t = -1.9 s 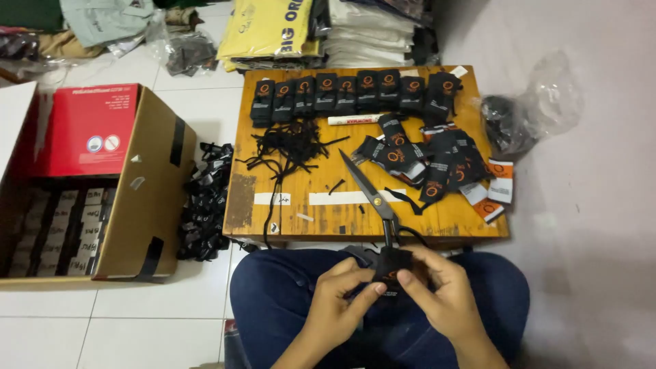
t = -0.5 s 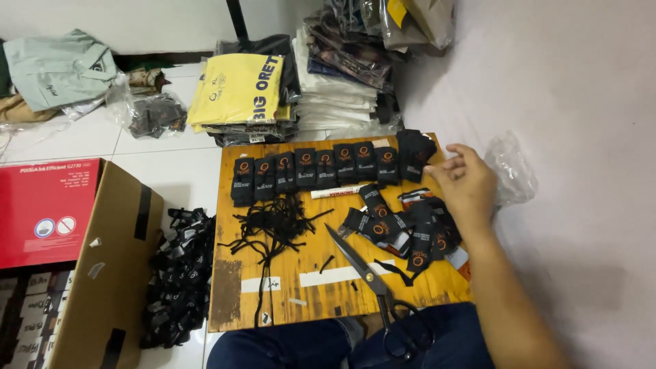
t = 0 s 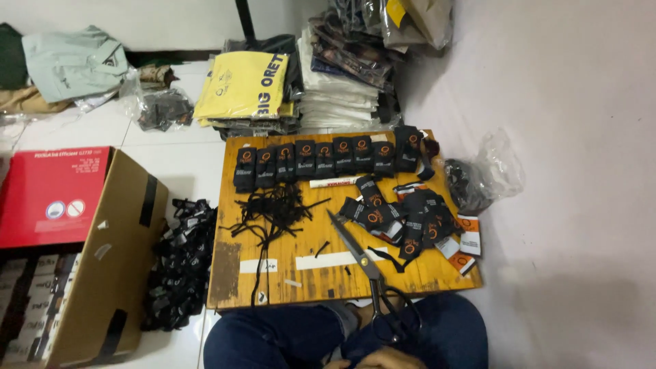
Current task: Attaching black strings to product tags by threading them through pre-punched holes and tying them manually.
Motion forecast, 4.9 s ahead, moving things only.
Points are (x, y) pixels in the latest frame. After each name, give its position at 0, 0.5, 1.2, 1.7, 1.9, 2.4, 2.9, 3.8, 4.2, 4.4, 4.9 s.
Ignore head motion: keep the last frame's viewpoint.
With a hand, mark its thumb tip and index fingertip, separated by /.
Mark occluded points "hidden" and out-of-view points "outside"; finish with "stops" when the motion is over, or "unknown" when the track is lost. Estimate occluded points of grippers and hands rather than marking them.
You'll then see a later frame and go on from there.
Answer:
black, orange and white tags: (464, 246) (464, 246) (464, 246) (464, 246) (451, 248) (484, 259) outside outside outside outside outside
right hand: (380, 345)/(388, 353) outside (483, 251)/(486, 247) (488, 268)/(491, 265) (453, 254)/(465, 253) (486, 272)/(498, 273) outside outside/(404, 364) outside outside outside

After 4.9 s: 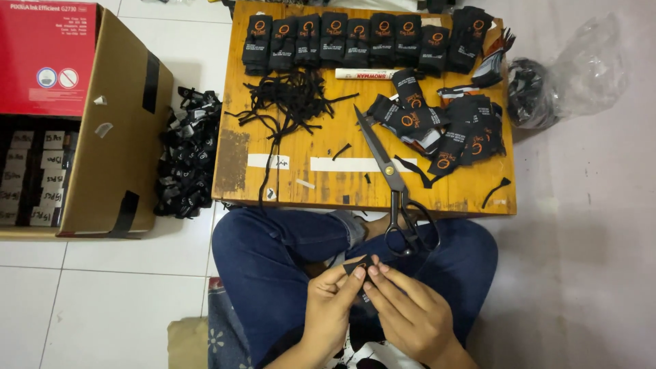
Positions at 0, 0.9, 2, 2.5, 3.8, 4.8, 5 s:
black, orange and white tags: (361, 277) (361, 277) (352, 293) (340, 289) (335, 280) (351, 284) (351, 284)
black tag with orange logo: (448, 153) (448, 153) (448, 153) (448, 153) (439, 217) (361, 297) (360, 297)
left hand: (362, 273)/(373, 262) (362, 277)/(362, 252) (346, 270)/(378, 268) (345, 274)/(364, 265) (313, 251)/(359, 253) (354, 274)/(376, 259) (354, 273)/(377, 259)
right hand: (379, 296)/(366, 283) (381, 294)/(369, 283) (368, 305)/(378, 296) (430, 107)/(415, 95) (446, 210)/(448, 198) (357, 276)/(363, 272) (357, 277)/(361, 272)

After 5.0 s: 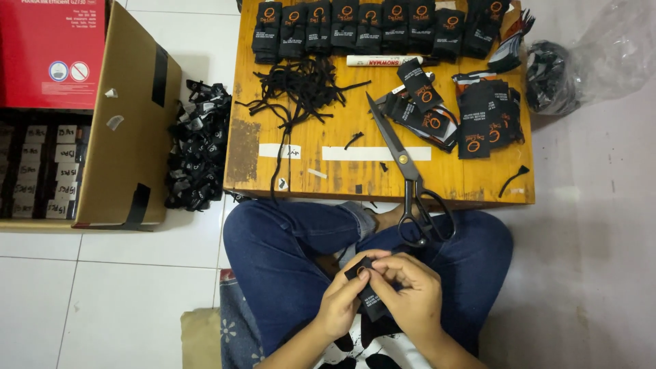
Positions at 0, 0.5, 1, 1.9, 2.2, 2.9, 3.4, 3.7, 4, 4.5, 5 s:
black, orange and white tags: (364, 282) (363, 281) (361, 282) (329, 259) (331, 260) (353, 276) (356, 280) (358, 281) (359, 281) (359, 280) (349, 269)
left hand: (367, 271)/(390, 255) (363, 266)/(389, 253) (367, 265)/(389, 254) (323, 236)/(341, 236) (319, 239)/(340, 236) (371, 290)/(378, 248) (366, 268)/(380, 251) (363, 266)/(381, 247) (362, 265)/(380, 248) (360, 265)/(383, 254) (337, 249)/(372, 243)
right hand: (369, 274)/(373, 269) (371, 271)/(376, 267) (368, 270)/(376, 268) (404, 269)/(404, 257) (389, 283)/(385, 276) (362, 285)/(359, 274) (364, 275)/(368, 265) (364, 274)/(367, 264) (363, 272)/(363, 265) (363, 269)/(362, 264) (354, 275)/(380, 249)

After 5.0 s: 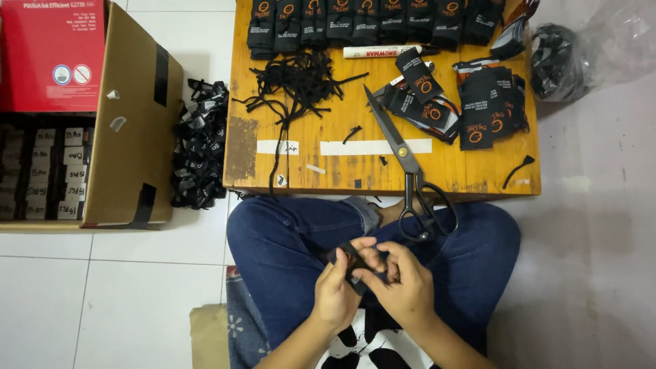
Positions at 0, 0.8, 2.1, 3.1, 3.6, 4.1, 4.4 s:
black, orange and white tags: (352, 266) (342, 262) (370, 275) stops
black tag with orange logo: (476, 123) (476, 123) (376, 276) stops
left hand: (338, 247)/(374, 240) (327, 237)/(354, 238) (350, 243)/(390, 243) (338, 235)/(387, 246) (341, 236)/(386, 256) (338, 241)/(387, 260) (329, 245)/(390, 272)
right hand: (357, 273)/(382, 247) (524, 166)/(531, 152) (375, 279)/(370, 240) (373, 275)/(372, 263) (374, 266)/(378, 251) (367, 262)/(376, 257) (364, 262)/(373, 253)

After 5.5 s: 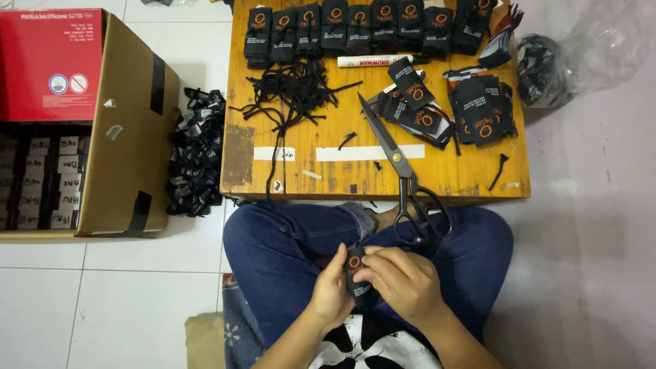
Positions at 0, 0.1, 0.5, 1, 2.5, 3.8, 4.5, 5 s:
black, orange and white tags: (358, 275) (353, 269) (346, 263) (341, 265) (353, 273) (365, 284) (370, 287) (359, 275)
black tag with orange logo: (358, 275) (353, 269) (346, 263) (341, 265) (353, 273) hidden hidden hidden
black tag with orange logo: (480, 116) (480, 116) (480, 116) (480, 116) (470, 176) (368, 286) (371, 289) (359, 274)
left hand: (339, 248)/(362, 264) (338, 243)/(382, 249) (324, 237)/(368, 240) (335, 241)/(363, 236) (333, 244)/(374, 247) (338, 253)/(383, 265) (366, 265)/(381, 282) (348, 250)/(385, 251)
right hand: (355, 272)/(367, 257) (350, 288)/(359, 270) (352, 303)/(354, 279) (367, 281)/(356, 273) (473, 186)/(485, 181) (365, 277)/(367, 268) (376, 269)/(377, 261) (360, 282)/(390, 281)

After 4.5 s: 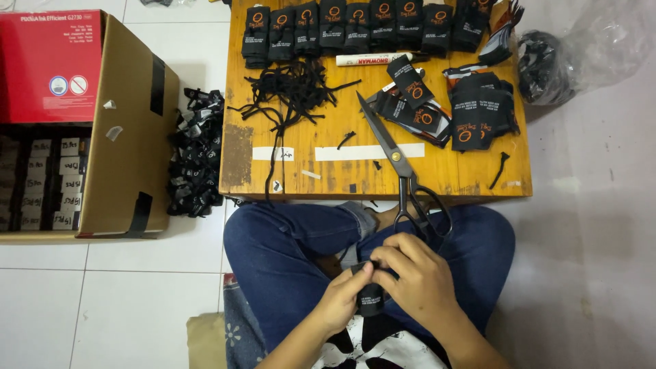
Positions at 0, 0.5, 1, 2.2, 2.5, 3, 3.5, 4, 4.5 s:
black, orange and white tags: (369, 287) (358, 274) (327, 261) (357, 269) (362, 274) (363, 280) (354, 275) (350, 262) (346, 262)
black tag with orange logo: (370, 289) (358, 274) (327, 261) (357, 269) hidden hidden hidden hidden hidden
black tag with orange logo: (465, 122) (465, 122) (465, 122) (394, 304) (375, 283) (369, 279) (412, 257) (394, 271) (376, 285)
left hand: (365, 265)/(381, 281) (346, 250)/(384, 251) (330, 240)/(352, 242) (339, 240)/(379, 244) (344, 242)/(378, 250) (338, 242)/(383, 264) (354, 251)/(383, 249) (356, 248)/(373, 239) (346, 242)/(364, 238)
right hand: (375, 268)/(375, 260) (359, 282)/(389, 280) (457, 207)/(467, 218) (401, 311)/(372, 286) (374, 272)/(362, 240) (370, 260)/(367, 234) (410, 252)/(408, 239) (363, 308)/(358, 297) (394, 279)/(372, 248)

